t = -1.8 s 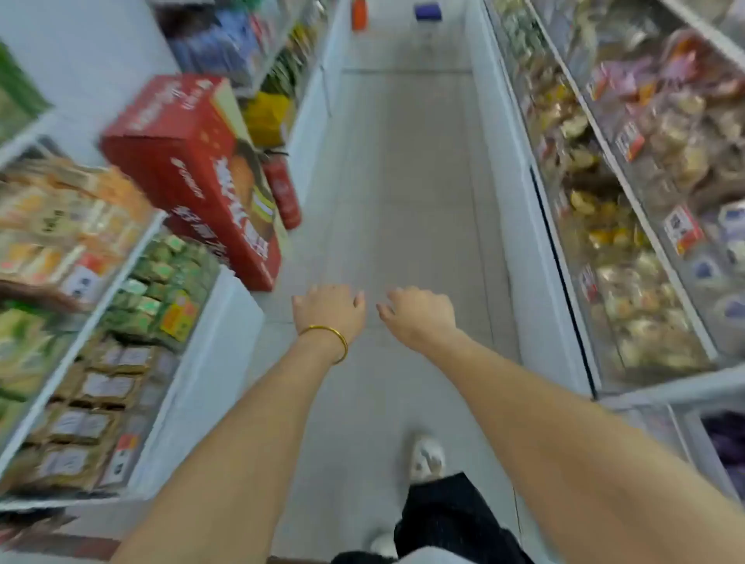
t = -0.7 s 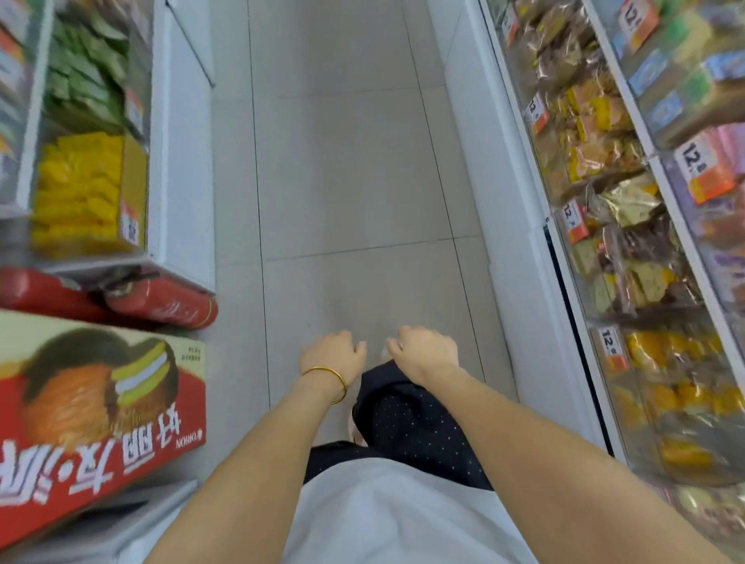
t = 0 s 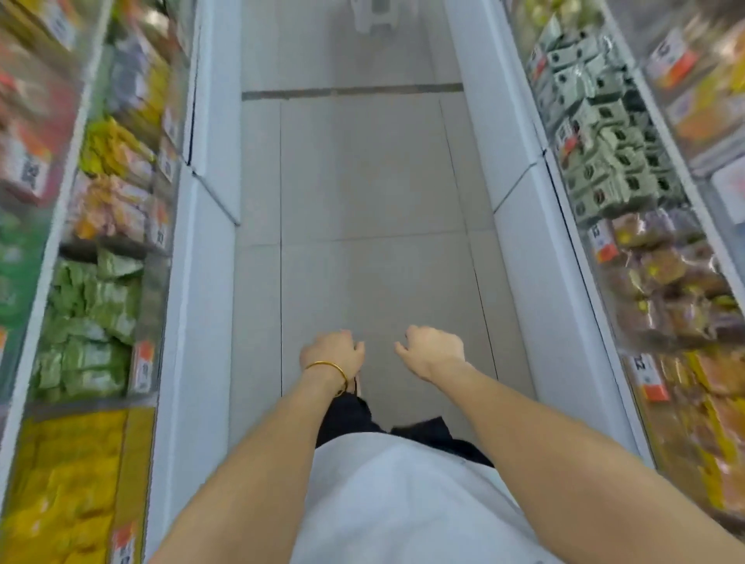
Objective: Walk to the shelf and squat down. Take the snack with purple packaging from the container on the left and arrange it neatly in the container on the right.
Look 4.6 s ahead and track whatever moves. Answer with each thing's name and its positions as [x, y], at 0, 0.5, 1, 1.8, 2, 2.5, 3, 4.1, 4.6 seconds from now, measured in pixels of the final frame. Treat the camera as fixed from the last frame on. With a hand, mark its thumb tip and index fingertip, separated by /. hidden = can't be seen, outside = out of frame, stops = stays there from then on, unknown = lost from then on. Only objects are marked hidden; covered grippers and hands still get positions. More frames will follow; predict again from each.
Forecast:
left hand: [354, 339]/[346, 344] [366, 97]/[358, 110] outside outside outside outside outside outside outside
right hand: [399, 339]/[413, 343] [391, 109]/[398, 123] outside outside outside outside outside outside outside

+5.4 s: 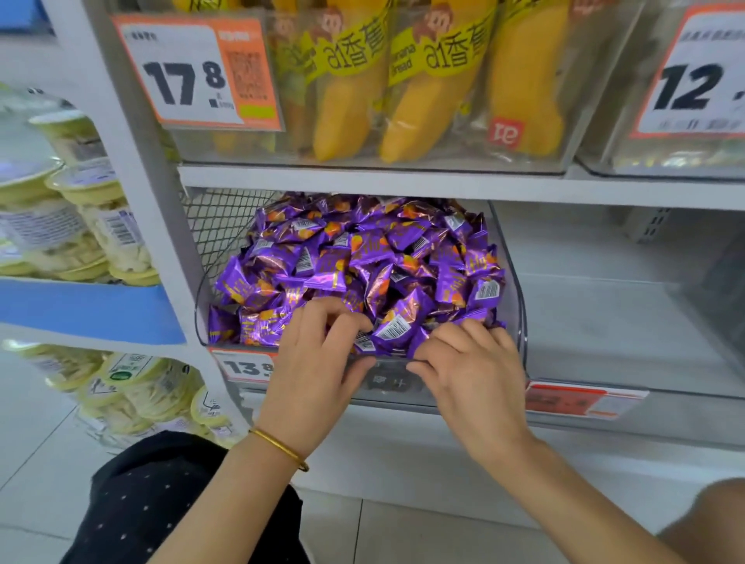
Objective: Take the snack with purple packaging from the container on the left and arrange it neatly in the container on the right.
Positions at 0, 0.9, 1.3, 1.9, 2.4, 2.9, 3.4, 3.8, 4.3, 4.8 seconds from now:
clear bin full of purple snacks: [363, 293] [359, 291] [359, 290] [354, 324] [344, 327] [338, 325] stops
clear bin with red price tag: [629, 316] [629, 316] [629, 316] [629, 316] [629, 316] [662, 332] [673, 367] [652, 360] stops
purple snack packet: hidden hidden hidden hidden [500, 347] [500, 347] [500, 347] [494, 344] [506, 305] [506, 320]
purple snack packet: hidden hidden hidden hidden hidden hidden hidden [416, 283] [418, 264] [439, 274]
left hand: [370, 353]/[364, 322] [357, 367]/[363, 331] [352, 351]/[355, 318] [355, 425]/[350, 379] [411, 417]/[380, 359] [488, 380]/[483, 315] [470, 362]/[464, 318] [399, 314]/[388, 282] [420, 268]/[411, 255] [474, 282]/[464, 246]
right hand: [413, 356]/[426, 362] [407, 374]/[422, 372] [394, 353]/[405, 360] [396, 434]/[410, 431] [600, 383]/[596, 367] [619, 390]/[612, 373] [603, 480]/[594, 441] [476, 353]/[455, 311] [508, 297]/[515, 296] [523, 315]/[530, 277]

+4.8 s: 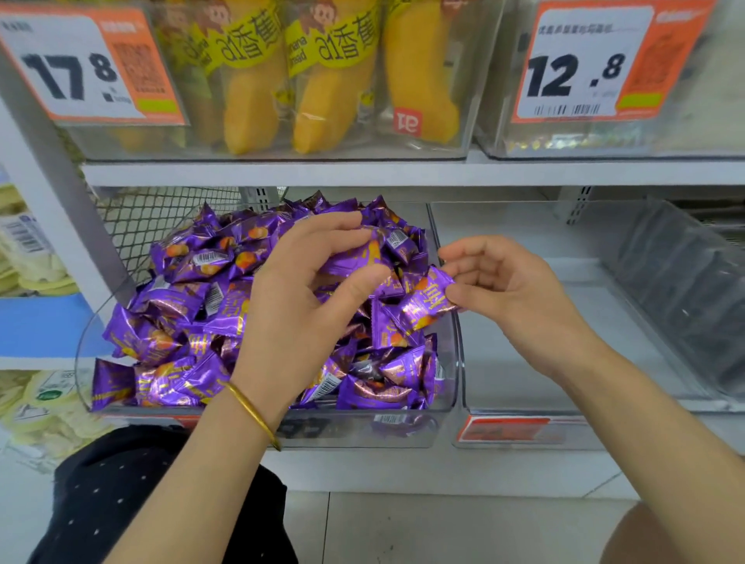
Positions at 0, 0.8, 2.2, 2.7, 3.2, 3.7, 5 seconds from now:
purple snack packet: [427, 299] [459, 270] [456, 277] [455, 280] [454, 275] [455, 279] hidden
purple snack packet: [353, 259] [428, 272] [454, 270] [454, 272] [453, 269] [452, 270] hidden
left hand: [383, 264]/[375, 231] [476, 291]/[465, 241] [364, 239]/[372, 227] [357, 243]/[369, 229] [360, 246]/[373, 234] [359, 247]/[372, 233] [381, 261]/[382, 242]
right hand: [441, 293]/[442, 257] [485, 273]/[472, 242] [448, 284]/[458, 261] [442, 287]/[463, 251] [446, 281]/[465, 268] [445, 285]/[469, 265] [403, 296]/[387, 211]

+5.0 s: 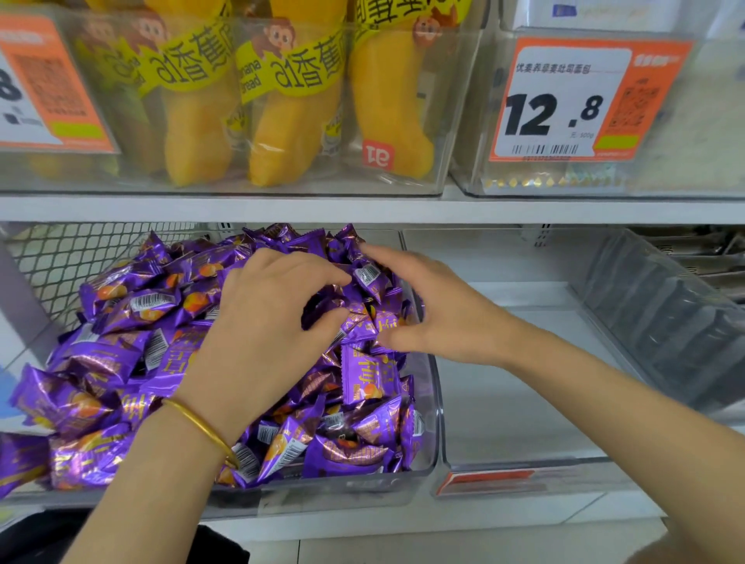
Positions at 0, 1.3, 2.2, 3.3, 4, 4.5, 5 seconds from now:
purple snack packet: [369, 278] [371, 255] [343, 304] [439, 319] stops
purple snack packet: [390, 320] [397, 332] [388, 299] [446, 326] [443, 331] stops
left hand: [351, 307]/[353, 281] [351, 269]/[358, 247] [349, 249]/[373, 268] [352, 288]/[369, 257] [350, 289]/[367, 258] [373, 334]/[373, 311] [375, 354]/[376, 313]
right hand: [377, 339]/[358, 245] [400, 377]/[407, 257] [416, 320]/[416, 278] [437, 340]/[442, 316] [428, 342]/[448, 313] [433, 346]/[459, 304] [358, 384]/[361, 358]

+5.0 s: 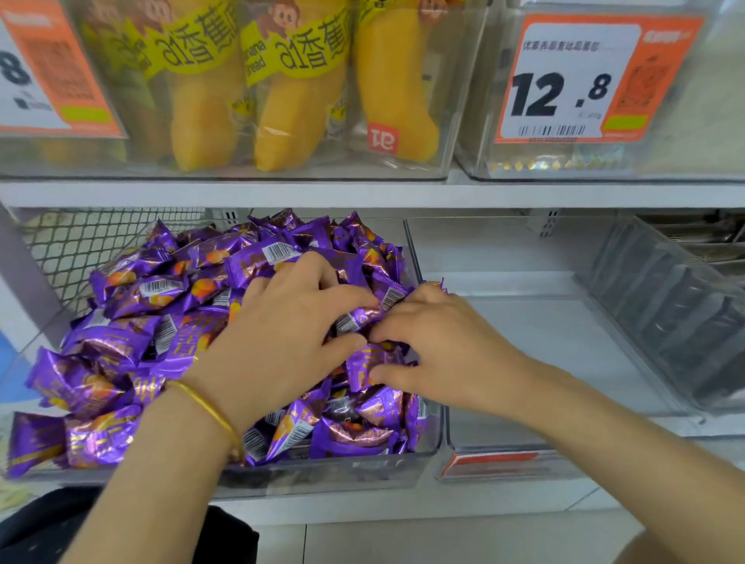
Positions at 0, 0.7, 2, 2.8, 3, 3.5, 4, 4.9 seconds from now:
purple snack packet: [360, 319] [342, 277] [446, 332] [444, 333] [445, 333] [447, 333] stops
purple snack packet: [372, 364] [382, 289] [454, 345] stops
purple snack packet: hidden [381, 344] [381, 344] [381, 344] [381, 344] [384, 345] [376, 304] [446, 358]
purple snack packet: hidden hidden [395, 300] [395, 300] [395, 300] [389, 299] [439, 280] [452, 374]
left hand: [379, 338]/[380, 298] [348, 255]/[363, 240] [376, 286]/[396, 262] [373, 289]/[392, 261] [372, 289]/[391, 261] [376, 340]/[373, 311] [362, 283]/[364, 280] [383, 287]/[414, 257]
right hand: [363, 368]/[366, 343] [374, 316]/[386, 274] [437, 357]/[464, 327] [438, 360]/[450, 354] [440, 360]/[453, 354] [378, 294]/[400, 284] [440, 314]/[434, 281] [459, 389]/[466, 370]

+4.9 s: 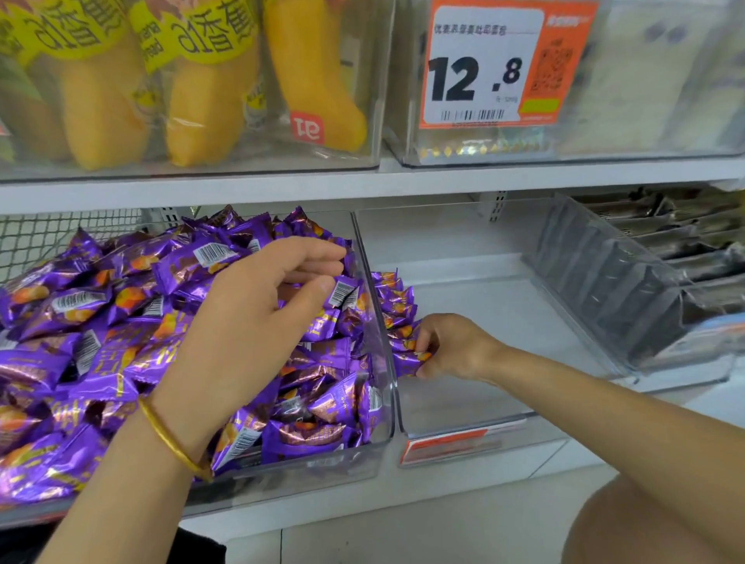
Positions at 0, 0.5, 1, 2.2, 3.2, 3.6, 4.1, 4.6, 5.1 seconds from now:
purple snack packet: [320, 324] [320, 324] [320, 324] [320, 324] [320, 324] [320, 324] [308, 324] [286, 299] [282, 278]
purple snack packet: [326, 354] [326, 354] [326, 354] [326, 354] [326, 354] [326, 354] [326, 354] [319, 340] [382, 285]
left hand: [324, 281]/[352, 248] [319, 278]/[344, 246] [310, 275]/[336, 245] [308, 274]/[332, 248] [304, 272]/[330, 248] [301, 269]/[327, 244] [308, 360]/[310, 333] [295, 287]/[298, 263] [312, 297]/[320, 230]
right hand: [417, 376]/[422, 356] [408, 380]/[422, 340] [403, 383]/[419, 338] [407, 381]/[430, 334] [421, 374]/[426, 368] [424, 372]/[430, 365] [359, 364]/[357, 342] [344, 321]/[350, 323] [415, 277]/[395, 266]

